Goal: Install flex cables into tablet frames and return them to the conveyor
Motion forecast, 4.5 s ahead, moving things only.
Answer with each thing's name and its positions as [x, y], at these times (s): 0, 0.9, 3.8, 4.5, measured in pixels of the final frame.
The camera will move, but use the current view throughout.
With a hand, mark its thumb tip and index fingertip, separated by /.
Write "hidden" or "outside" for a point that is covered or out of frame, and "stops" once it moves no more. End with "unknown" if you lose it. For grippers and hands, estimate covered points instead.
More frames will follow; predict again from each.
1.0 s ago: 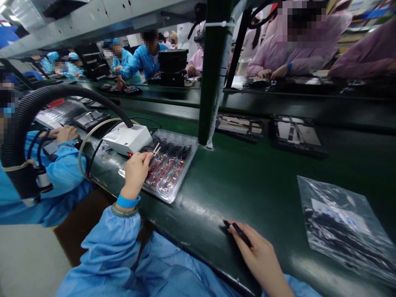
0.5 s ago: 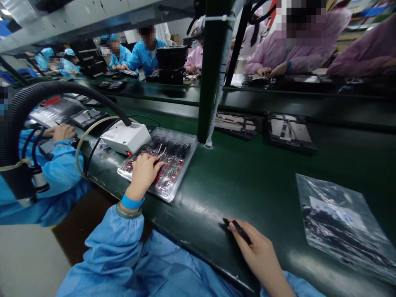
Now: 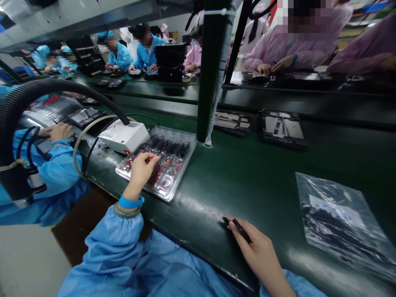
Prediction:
black tweezers: [239, 229] [234, 215] hidden [197, 214]
thin black flex cable: [158, 158] [218, 204] [142, 233] [142, 233]
open brown cardboard box: [85, 221] [85, 221] [104, 221] [103, 226]
left hand: [157, 157]/[156, 158] [215, 220]/[216, 232] [139, 239]/[142, 233] [142, 237]/[141, 236]
right hand: [231, 226]/[227, 221] [217, 211]/[221, 223] unknown

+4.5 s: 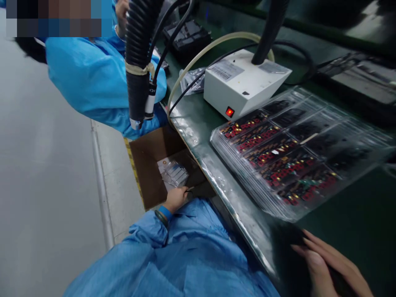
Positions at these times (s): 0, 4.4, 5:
black tweezers: [331, 272] outside outside
left hand: [190, 193]/[188, 190] [179, 205]/[177, 201] [189, 205]/[187, 201]
right hand: [305, 247]/[296, 245] [282, 277]/[272, 256] [281, 275]/[273, 255]

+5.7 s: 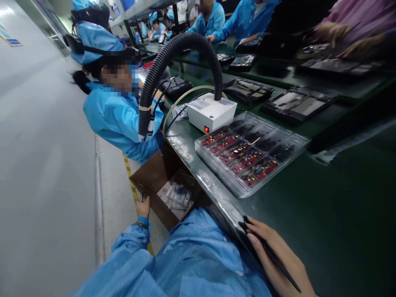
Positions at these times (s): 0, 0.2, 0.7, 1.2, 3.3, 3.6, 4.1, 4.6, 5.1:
black tweezers: [271, 253] [269, 251] [349, 284] hidden hidden hidden outside outside outside
thin black flex cable: hidden hidden [172, 194] [310, 186] [300, 192] outside [367, 244] [342, 231] [351, 230]
black and silver tablet frame: hidden hidden outside outside [319, 269] [356, 291] stops
open brown cardboard box: [180, 184] [185, 184] [205, 183] stops
right hand: [250, 239]/[246, 227] [250, 238]/[246, 227] [317, 256]/[307, 237] unknown

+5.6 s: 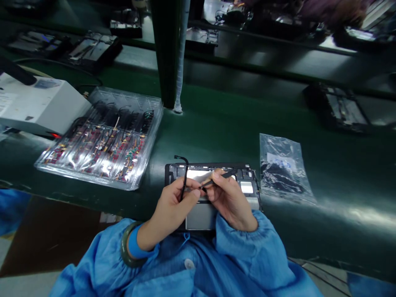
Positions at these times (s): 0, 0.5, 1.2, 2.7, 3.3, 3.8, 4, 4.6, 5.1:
black tweezers: [219, 178] [217, 180] [216, 180] [221, 195] [201, 228] [247, 178] [218, 184] [214, 188] [218, 190]
thin black flex cable: [186, 172] [185, 173] [186, 173] [203, 182] [191, 194] [236, 167] [218, 169] [215, 169] [218, 174]
left hand: [203, 189]/[199, 189] [204, 190]/[198, 189] [205, 192]/[199, 191] [202, 197]/[210, 213] [190, 193]/[192, 199] [124, 163]/[125, 167] [155, 173]/[158, 166] [201, 180]/[206, 177] [200, 179]/[211, 175]
right hand: [213, 174]/[214, 178] [211, 173]/[214, 181] [211, 175]/[213, 182] [213, 184]/[207, 175] [196, 209]/[189, 207] [246, 172]/[238, 164] [230, 177]/[219, 168] [224, 181]/[216, 172] [232, 182]/[223, 175]

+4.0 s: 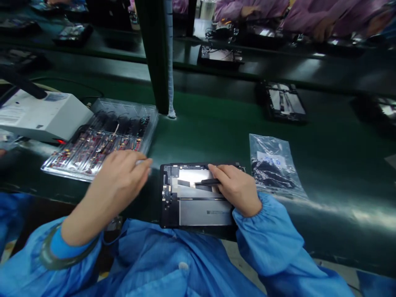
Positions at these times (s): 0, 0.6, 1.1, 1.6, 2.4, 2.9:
black tweezers: [209, 181] [206, 186] [210, 187] [209, 188] [219, 191] [219, 191]
left hand: [149, 171]/[152, 165] [194, 179]/[199, 176] [193, 178]/[203, 174] [193, 175]/[206, 170] stops
right hand: [220, 174]/[210, 167] [214, 178]/[208, 171] [222, 179]/[214, 173] [224, 180]/[214, 174] [229, 181]/[220, 175] [229, 181]/[220, 174]

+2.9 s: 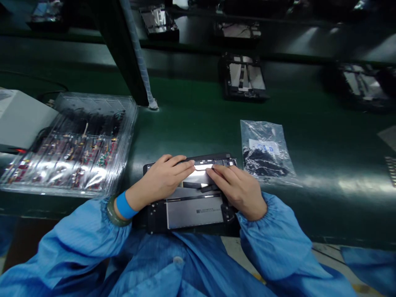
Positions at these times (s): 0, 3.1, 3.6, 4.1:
thin black flex cable: hidden hidden [82, 137] [61, 147]
black and silver tablet frame: [192, 194] [209, 210] [218, 70] [116, 62]
left hand: [182, 176]/[194, 168] [183, 171]/[180, 171] [78, 148]/[85, 146] [48, 151]/[67, 146]

